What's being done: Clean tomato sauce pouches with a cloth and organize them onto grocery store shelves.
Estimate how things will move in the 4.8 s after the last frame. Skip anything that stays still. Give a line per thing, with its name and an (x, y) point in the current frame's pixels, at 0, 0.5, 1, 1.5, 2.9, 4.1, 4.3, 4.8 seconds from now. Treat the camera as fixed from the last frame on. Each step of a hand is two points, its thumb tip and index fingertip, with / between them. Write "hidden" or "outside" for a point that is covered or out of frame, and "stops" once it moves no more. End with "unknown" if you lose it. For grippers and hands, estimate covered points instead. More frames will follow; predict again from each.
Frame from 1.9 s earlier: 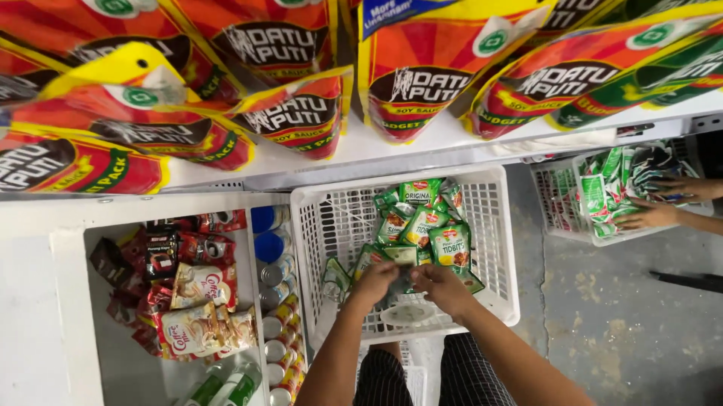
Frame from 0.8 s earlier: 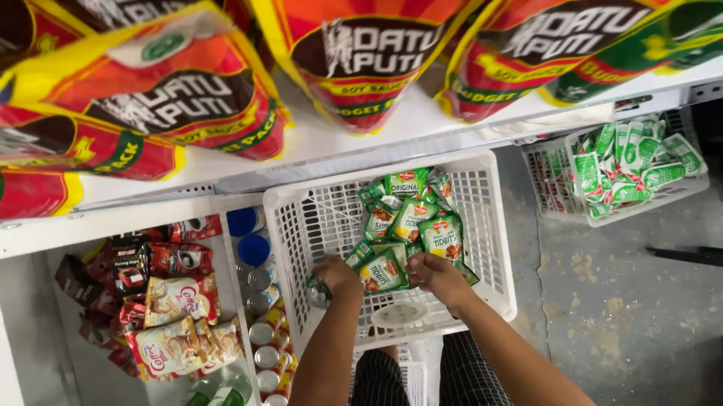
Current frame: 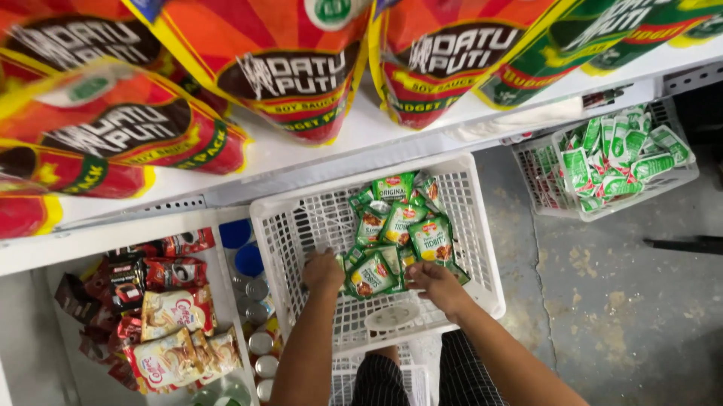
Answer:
grey cleaning cloth: hidden hidden (362, 256) hidden outside (303, 392) outside hidden
green Original tomato sauce pouch: (390, 264) (391, 264) (395, 267) (385, 281) (432, 395) (465, 401) (381, 359) hidden
green pineapple tidbits pouch: (318, 258) (318, 231) (330, 219) stops
left hand: (338, 265)/(328, 254) (323, 242)/(315, 243) (365, 261)/(359, 250) (384, 326)/(389, 320) outside/(497, 376) outside/(375, 357) outside unknown
right hand: (412, 269)/(408, 273) (411, 270)/(405, 273) (407, 270)/(402, 274) (430, 248)/(384, 269) (675, 390)/(462, 275) outside/(501, 320) outside/(600, 227) outside/(544, 259)

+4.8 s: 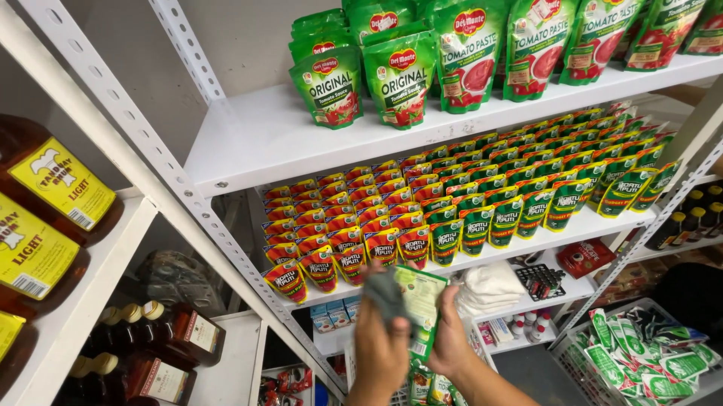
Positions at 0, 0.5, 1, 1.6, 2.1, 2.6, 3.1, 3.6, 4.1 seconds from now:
grey cleaning cloth: (385, 295) (404, 276) (444, 318) (355, 273) (394, 296) (380, 334) (371, 329) (369, 322) (346, 331)
green Original tomato sauce pouch: (418, 310) (417, 327) (410, 295) (413, 308) (416, 303) (416, 287) (413, 292) (396, 291) (387, 312)
left hand: (400, 318)/(387, 274) (405, 282)/(389, 258) (442, 327)/(429, 289) (356, 276)/(356, 273) (394, 306)/(385, 275) (392, 322)/(382, 308) (395, 327)/(375, 303) (380, 316)/(374, 299) (369, 325)/(370, 322)
right hand: (457, 284)/(411, 268) (456, 304)/(394, 297) (468, 290)/(414, 267) (453, 281)/(419, 254) (451, 281)/(419, 255) (469, 269)/(433, 246) (463, 280)/(436, 248) (400, 295)/(427, 249) (399, 286)/(388, 291)

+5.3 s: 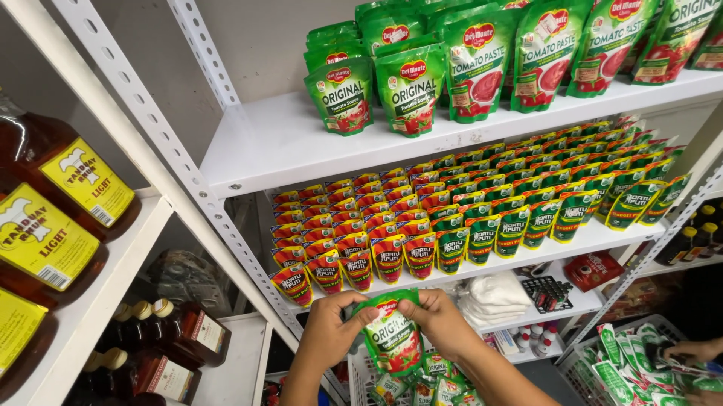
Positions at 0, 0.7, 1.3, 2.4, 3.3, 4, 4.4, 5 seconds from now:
grey cleaning cloth: hidden (331, 329) (283, 182) (306, 136) (374, 313) outside hidden hidden
green Original tomato sauce pouch: (391, 333) (382, 306) (330, 157) (325, 93) (354, 142) stops
left hand: (378, 311)/(370, 308) (361, 305)/(360, 303) (307, 147)/(309, 154) (326, 132)/(307, 127) (393, 310)/(379, 292) outside/(436, 404) outside/(446, 393) outside
right hand: (399, 304)/(390, 310) (400, 278)/(395, 296) (371, 146)/(368, 140) (343, 149)/(348, 134) (411, 309)/(409, 295) outside outside outside

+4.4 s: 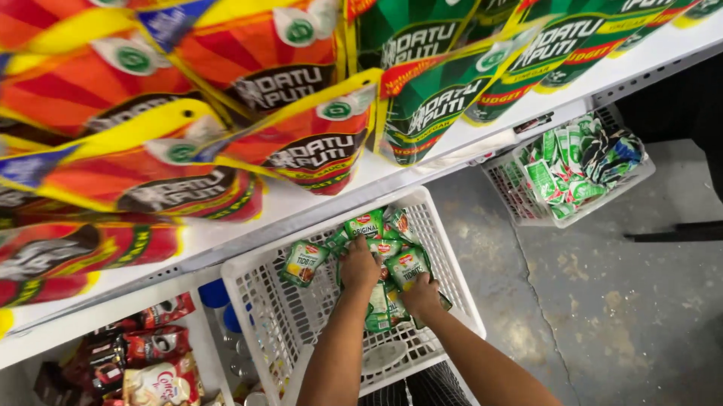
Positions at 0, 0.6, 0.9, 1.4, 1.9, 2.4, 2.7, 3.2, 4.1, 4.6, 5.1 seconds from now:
grey cleaning cloth: hidden hidden hidden hidden (294, 345) outside outside outside outside outside outside
green Original tomato sauce pouch: hidden hidden hidden (353, 305) (306, 315) (364, 395) (353, 373) outside outside outside outside
green pineapple tidbits pouch: (382, 249) (338, 264) (291, 302) (298, 307) hidden hidden hidden hidden hidden hidden hidden
green pineapple tidbits pouch: (408, 267) (402, 270) (399, 274) (399, 264) (353, 296) hidden hidden hidden hidden hidden hidden
left hand: (379, 256)/(360, 236) (324, 274)/(318, 270) (316, 294)/(319, 286) (348, 322)/(356, 318) (296, 341)/(303, 333) outside (230, 396)/(191, 380) outside outside outside outside
right hand: (399, 296)/(422, 275) (409, 284)/(426, 272) (406, 291)/(420, 281) (402, 281)/(408, 274) (367, 313)/(369, 303) (383, 292)/(319, 331) (366, 373)/(338, 336) outside/(305, 381) (362, 349)/(282, 349) (353, 393)/(280, 396) outside/(328, 303)

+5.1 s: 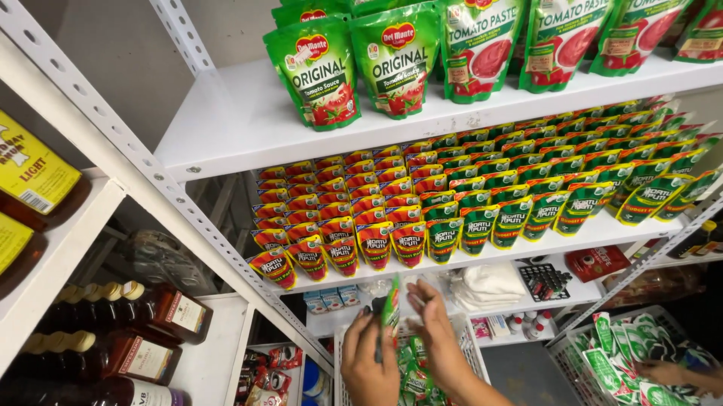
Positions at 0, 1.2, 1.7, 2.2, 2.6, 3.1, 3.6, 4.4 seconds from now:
grey cleaning cloth: (376, 316) (395, 288) (397, 317) hidden hidden hidden (366, 320) (321, 318)
green Original tomato sauce pouch: (390, 315) (411, 329) (410, 302) (394, 323) (394, 340) (389, 335) (401, 277) (397, 280)
left hand: (387, 329)/(378, 315) (377, 300)/(379, 274) (435, 336)/(403, 304) (366, 312)/(380, 312) (384, 310)/(380, 306) (383, 303)/(382, 297) (370, 327)/(366, 319) (345, 308)/(331, 293)
right hand: (436, 301)/(418, 283) (447, 302)/(407, 280) (471, 307)/(421, 265) (413, 290)/(400, 298) (399, 308)/(401, 313) (399, 305)/(391, 314) (426, 261)/(411, 261) (423, 256)/(409, 264)

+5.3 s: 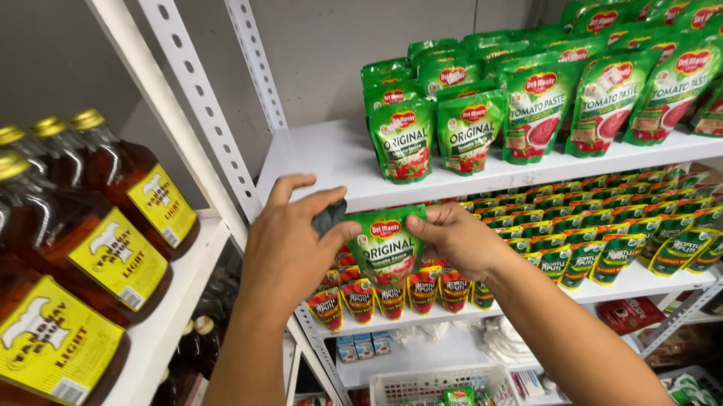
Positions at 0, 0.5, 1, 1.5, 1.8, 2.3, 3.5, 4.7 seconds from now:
grey cleaning cloth: (329, 218) (238, 179) (243, 98) (281, 111) (290, 117) (289, 109) (281, 98) (407, 359)
green Original tomato sauce pouch: (387, 245) (339, 182) (315, 88) (331, 103) (337, 109) (338, 103) (339, 101) hidden
left hand: (354, 228)/(340, 185) (312, 144)/(322, 143) (284, 44)/(289, 48) (310, 77)/(313, 78) (317, 83)/(321, 87) (319, 84)/(320, 82) (315, 79)/(312, 69) (408, 358)/(404, 347)
right hand: (410, 219)/(394, 229) (359, 155)/(349, 167) (324, 181)/(325, 168) (326, 207)/(327, 185) (325, 216)/(325, 195) (321, 218)/(321, 195) (320, 213)/(321, 189) (460, 389)/(458, 384)

